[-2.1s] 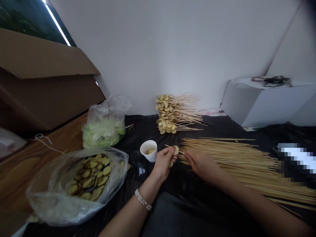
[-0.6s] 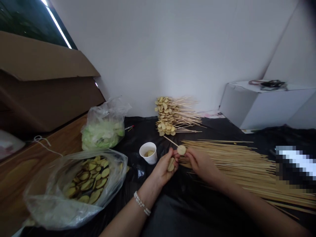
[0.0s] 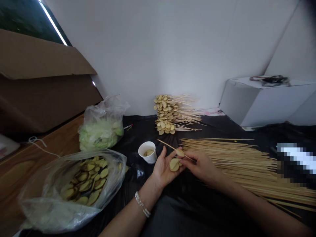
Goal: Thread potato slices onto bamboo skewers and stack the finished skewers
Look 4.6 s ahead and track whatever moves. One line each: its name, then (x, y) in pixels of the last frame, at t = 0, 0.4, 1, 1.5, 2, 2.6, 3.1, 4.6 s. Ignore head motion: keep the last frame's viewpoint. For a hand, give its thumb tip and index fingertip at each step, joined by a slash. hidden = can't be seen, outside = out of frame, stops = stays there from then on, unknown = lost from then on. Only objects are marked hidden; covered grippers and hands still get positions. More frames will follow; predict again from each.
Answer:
bamboo skewer: (178, 151) (173, 160) (178, 150) (177, 158) (189, 143) (195, 150) (194, 151) (194, 153)
round potato slice: (180, 153) (176, 161) (180, 152) (180, 156) (191, 143) (197, 151) (195, 151) hidden
round potato slice: (174, 165) (175, 162) (175, 159) (173, 160) (172, 151) (169, 150) (169, 150) (171, 152)
small potato slice: hidden hidden (177, 168) (175, 166) (169, 164) (168, 163) (168, 163) (170, 165)
left hand: (166, 147)/(181, 148) (168, 147)/(183, 149) (174, 149)/(182, 155) (175, 152)/(179, 153) (171, 150)/(171, 148) (169, 149)/(168, 147) (169, 149)/(168, 148) (174, 151)/(174, 152)
right hand: (181, 161)/(179, 164) (179, 165)/(178, 168) (186, 155)/(183, 156) (186, 157)/(180, 155) (197, 147)/(196, 152) (205, 150)/(201, 153) (203, 151)/(199, 154) (203, 154)/(204, 161)

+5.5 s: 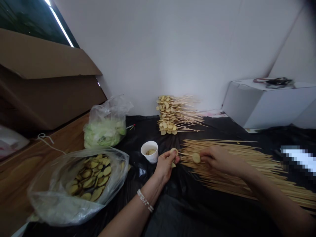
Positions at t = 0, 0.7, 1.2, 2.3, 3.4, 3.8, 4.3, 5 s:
bamboo skewer: (197, 157) (193, 158) (191, 158) (187, 157) (186, 148) stops
round potato slice: (196, 158) (192, 159) (189, 158) (185, 157) (186, 147) stops
round potato slice: (174, 152) (174, 152) (174, 152) (174, 152) (179, 141) stops
triangular potato slice: hidden hidden hidden hidden (174, 160) (181, 154) stops
left hand: (178, 150)/(178, 153) (178, 151)/(178, 153) (179, 151)/(179, 153) (178, 148)/(180, 155) (174, 156)/(178, 146) (181, 158)/(181, 148) (181, 154)/(179, 150) (187, 159)/(183, 154)
right hand: (204, 158)/(207, 165) (199, 160)/(204, 167) (196, 161)/(199, 167) (190, 159)/(190, 166) (188, 153)/(188, 155) (186, 155)/(187, 157) (186, 155)/(188, 156) (187, 153)/(189, 156)

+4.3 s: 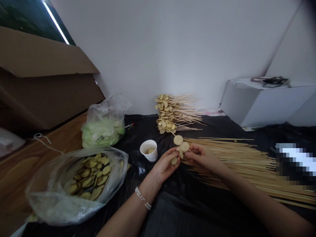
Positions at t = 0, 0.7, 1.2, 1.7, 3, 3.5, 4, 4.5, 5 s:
bamboo skewer: (185, 147) (186, 146) (191, 148) (198, 151) (197, 156) (195, 155) (193, 155) (191, 156) (190, 154)
round potato slice: (185, 147) (186, 145) (191, 148) (198, 151) (197, 156) (195, 155) (193, 155) (191, 156) (189, 154)
round potato slice: (178, 140) (179, 138) (182, 143) (188, 148) (187, 153) (186, 152) (184, 153) (183, 153) (181, 151)
triangular potato slice: (180, 153) (181, 154) (173, 145) stops
left hand: (180, 152)/(177, 149) (185, 158)/(182, 152) (172, 147)/(171, 146) (173, 148)/(172, 147) (175, 148)/(175, 149) stops
right hand: (184, 154)/(187, 154) (186, 151)/(188, 155) (193, 151)/(194, 157) (202, 154)/(208, 162) (200, 160)/(206, 167) (199, 159)/(205, 166) (199, 158)/(206, 164) (196, 158)/(202, 165) (195, 156)/(200, 163)

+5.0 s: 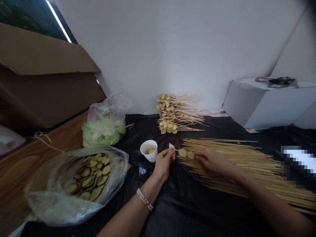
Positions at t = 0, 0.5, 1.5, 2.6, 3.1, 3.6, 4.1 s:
bamboo skewer: (191, 155) (189, 157) (187, 156) (193, 150) (192, 150) (195, 143) (195, 143)
round potato slice: (191, 155) (189, 157) (187, 156) (193, 150) (192, 150) (195, 143) (195, 143)
round potato slice: (183, 153) (181, 153) (179, 153) (185, 146) (184, 146) (188, 138) (188, 138)
triangular potato slice: (172, 147) (175, 149) (172, 148) (179, 141) (178, 142) (182, 133) (182, 133)
left hand: (175, 149)/(175, 152) (178, 150)/(178, 153) (176, 149)/(177, 152) (175, 151)/(175, 146) (176, 158)/(176, 147) (177, 159)/(179, 153) (177, 159)/(182, 150)
right hand: (197, 158)/(202, 165) (194, 159)/(200, 167) (191, 158)/(197, 167) (196, 153)/(199, 161) (196, 153)/(201, 162) (198, 148)/(197, 153) (198, 147)/(197, 152)

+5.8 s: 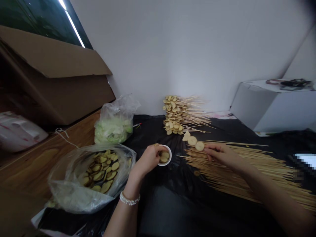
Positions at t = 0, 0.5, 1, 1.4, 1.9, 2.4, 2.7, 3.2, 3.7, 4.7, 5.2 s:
bamboo skewer: (200, 146) (200, 146) (200, 147) (199, 147) (199, 147) (199, 146) (199, 146) (199, 149) (195, 155) (194, 155) (193, 156)
round potato slice: (200, 146) (200, 146) (199, 147) (199, 147) (199, 147) (199, 146) (199, 146) (199, 149) (195, 155) (194, 155) (193, 156)
round potato slice: (192, 141) (192, 141) (192, 142) (191, 141) (191, 141) (191, 141) (191, 141) (191, 143) (186, 150) (184, 150) (183, 151)
triangular potato slice: (187, 136) (186, 136) (186, 137) (186, 137) (185, 137) (186, 137) (186, 137) (185, 139) (179, 145) (177, 146) (177, 147)
small round potato slice: hidden hidden hidden (170, 160) (170, 159) (172, 160) (164, 153) (167, 140) (164, 139) (164, 141) (166, 142)
white paper cup: (164, 155) (165, 156) (167, 156) (169, 158) (169, 158) (170, 162) (166, 150) (168, 147) stops
left hand: (157, 157)/(170, 154) (160, 157)/(171, 154) (166, 156)/(172, 155) (165, 161)/(169, 161) (164, 162)/(170, 163) (170, 162)/(171, 166) (163, 150)/(165, 153) (166, 140)/(164, 139) (167, 141)/(165, 140) (167, 142)/(168, 141) (169, 143)/(169, 143)
right hand: (202, 149)/(206, 158) (202, 150)/(204, 158) (202, 150)/(206, 159) (202, 150)/(205, 158) (202, 150)/(207, 160) (202, 150)/(204, 158) (202, 150)/(203, 158) (203, 152)/(204, 159) (200, 158)/(206, 170) (197, 158)/(205, 170) (197, 158)/(204, 171)

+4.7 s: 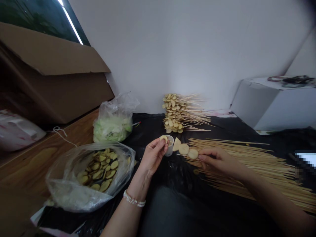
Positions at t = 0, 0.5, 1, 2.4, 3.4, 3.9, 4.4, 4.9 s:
bamboo skewer: (193, 154) (193, 155) (191, 156) (190, 153) (223, 124) (251, 123) (210, 122) (185, 121)
round potato slice: (193, 154) (193, 155) (191, 156) (190, 153) (221, 120) (249, 112) (206, 117) (180, 120)
round potato slice: (184, 149) (183, 150) (182, 151) (181, 147) (218, 114) (248, 105) (202, 114) (175, 119)
triangular potato slice: (177, 145) (176, 146) (175, 147) (174, 141) (215, 109) (246, 99) (199, 110) (171, 118)
small round potato slice: (163, 140) (165, 140) (165, 142) (168, 138) (212, 104) (245, 94) (197, 108) (168, 116)
left hand: (167, 141)/(167, 140) (168, 142)/(168, 142) (168, 142)/(168, 144) (175, 146)/(175, 146) (205, 189)/(204, 183) (203, 193)/(204, 183) stops
right hand: (197, 157)/(204, 169) (196, 157)/(204, 170) (196, 159)/(203, 170) (194, 157)/(199, 170) (225, 133)/(225, 132) (248, 125)/(247, 125) unknown

